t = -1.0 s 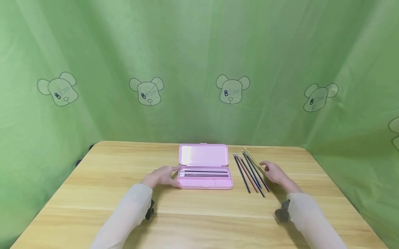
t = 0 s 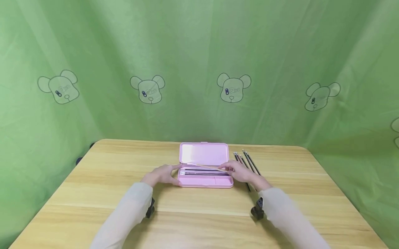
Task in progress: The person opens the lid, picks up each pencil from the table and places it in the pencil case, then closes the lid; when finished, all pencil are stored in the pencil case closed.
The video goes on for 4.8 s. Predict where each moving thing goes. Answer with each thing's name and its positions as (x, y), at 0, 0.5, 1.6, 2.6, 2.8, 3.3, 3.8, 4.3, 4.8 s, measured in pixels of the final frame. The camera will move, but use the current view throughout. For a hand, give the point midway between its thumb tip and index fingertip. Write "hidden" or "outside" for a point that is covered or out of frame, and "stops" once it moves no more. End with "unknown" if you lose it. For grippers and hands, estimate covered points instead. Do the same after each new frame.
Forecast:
dark pencil: (257, 170) (257, 170) (257, 170) (257, 170) (257, 170) (258, 172) (257, 170) (253, 159) (226, 164)
right hand: (233, 169) (222, 169) (221, 168) (249, 165) (255, 166) (265, 170) (267, 172) (266, 164) (244, 166)

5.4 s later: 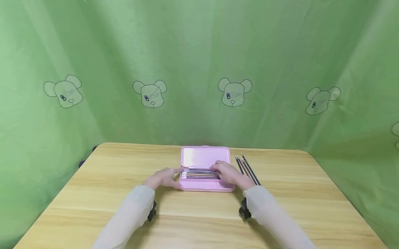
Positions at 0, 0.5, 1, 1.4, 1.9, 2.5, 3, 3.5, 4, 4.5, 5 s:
dark pencil: (251, 172) (251, 172) (251, 172) (251, 172) (251, 172) (251, 172) (252, 173) (253, 173) (254, 172) (247, 160) (222, 166)
right hand: (222, 170) (220, 173) (220, 176) (220, 176) (227, 173) (247, 171) (259, 172) (263, 174) (266, 174) (263, 165) (241, 170)

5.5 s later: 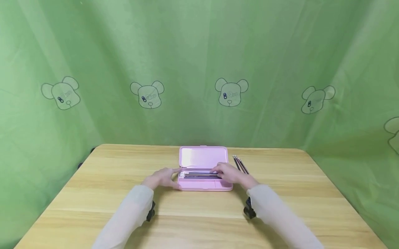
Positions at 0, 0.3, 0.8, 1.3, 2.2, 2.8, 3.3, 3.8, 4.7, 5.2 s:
right hand: (224, 173) (220, 173) (219, 174) (218, 174) (218, 175) (218, 175) (222, 172) (237, 171) (257, 175) (258, 176)

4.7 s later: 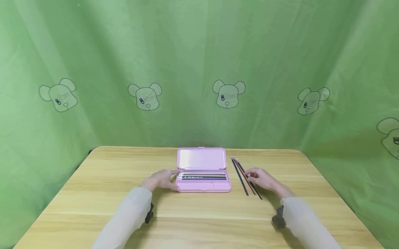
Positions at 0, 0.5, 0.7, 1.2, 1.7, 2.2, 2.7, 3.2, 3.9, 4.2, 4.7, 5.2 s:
dark pencil with white lettering: (249, 178) (248, 178) (250, 178) (249, 178) (249, 178) (248, 171) (241, 166) (220, 169) (199, 175) stops
right hand: (254, 175) (256, 176) (257, 177) (257, 176) (257, 176) (255, 170) (249, 166) (235, 171) (213, 173) (213, 174) (215, 170) (233, 167)

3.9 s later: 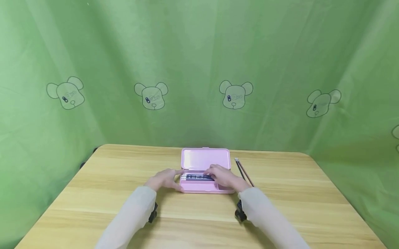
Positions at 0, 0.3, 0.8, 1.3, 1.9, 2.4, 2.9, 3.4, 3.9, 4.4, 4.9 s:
red pencil: (248, 178) (248, 178) (248, 178) (249, 178) (249, 179) (249, 178) (249, 179) (251, 173) (235, 163) (215, 170) (206, 173)
right hand: (217, 174) (218, 175) (220, 172) (238, 169) (254, 174) (255, 177) (256, 177) (260, 173) (250, 167) (234, 172) (221, 173)

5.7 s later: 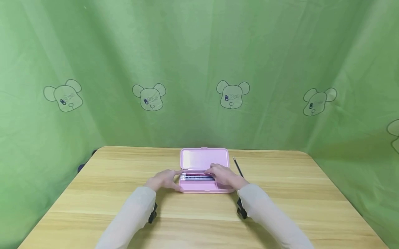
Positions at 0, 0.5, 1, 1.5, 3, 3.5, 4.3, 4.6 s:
dark pencil: (243, 176) (243, 176) (243, 176) (243, 176) (242, 177) (243, 172) (219, 166) (207, 172)
right hand: (218, 173) (217, 173) (217, 172) (230, 168) (251, 178) (254, 174) (238, 168) (227, 172)

